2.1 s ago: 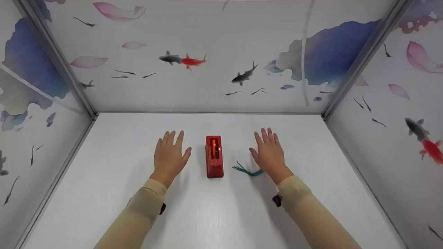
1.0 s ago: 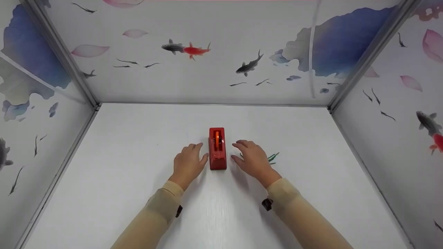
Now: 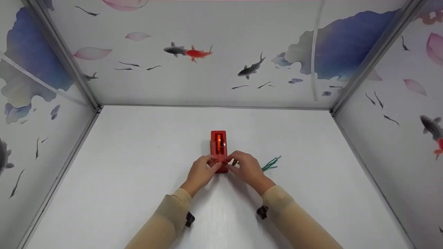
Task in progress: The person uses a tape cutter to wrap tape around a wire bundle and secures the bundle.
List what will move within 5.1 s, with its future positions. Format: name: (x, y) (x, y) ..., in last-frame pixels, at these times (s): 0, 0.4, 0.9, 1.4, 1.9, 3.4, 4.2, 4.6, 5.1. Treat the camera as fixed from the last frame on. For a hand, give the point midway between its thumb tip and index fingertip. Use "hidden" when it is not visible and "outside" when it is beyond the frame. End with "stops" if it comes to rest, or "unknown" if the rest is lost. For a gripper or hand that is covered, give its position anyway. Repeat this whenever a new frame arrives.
green wire bundle: (268, 166) (268, 166) (268, 166) (268, 166) (268, 166) (268, 166) (252, 163) (252, 163) (252, 167)
strip of clear tape: hidden hidden hidden hidden (221, 165) (222, 177) stops
left hand: (223, 162) (225, 161) (226, 159) (227, 160) (227, 170) (226, 184) stops
right hand: (229, 163) (230, 164) (230, 164) (230, 164) (230, 164) (261, 165) (266, 170) (266, 173) (264, 174)

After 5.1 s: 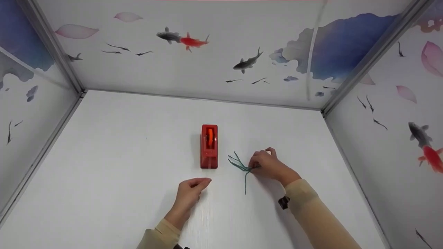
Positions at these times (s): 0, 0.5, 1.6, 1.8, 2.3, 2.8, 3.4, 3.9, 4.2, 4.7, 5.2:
green wire bundle: (248, 169) (246, 171) (242, 165) (241, 163) (230, 171) (225, 188) (213, 165) stops
strip of clear tape: (209, 172) (209, 172) (210, 171) (211, 170) (213, 164) (212, 163) (212, 163) (213, 166) (213, 168) (213, 168) hidden
left hand: (213, 180) (214, 180) (215, 180) (217, 178) (221, 172) (218, 169) (219, 170) (220, 172) (219, 174) (219, 175) (213, 182)
right hand: (254, 171) (254, 173) (251, 167) (248, 165) (237, 171) (230, 185) (217, 171) (219, 167) stops

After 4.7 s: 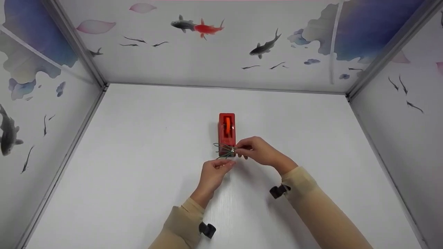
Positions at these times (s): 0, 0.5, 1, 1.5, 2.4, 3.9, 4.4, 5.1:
left hand: (237, 163) (232, 170) (228, 149) (229, 151) (225, 153) (224, 149) stops

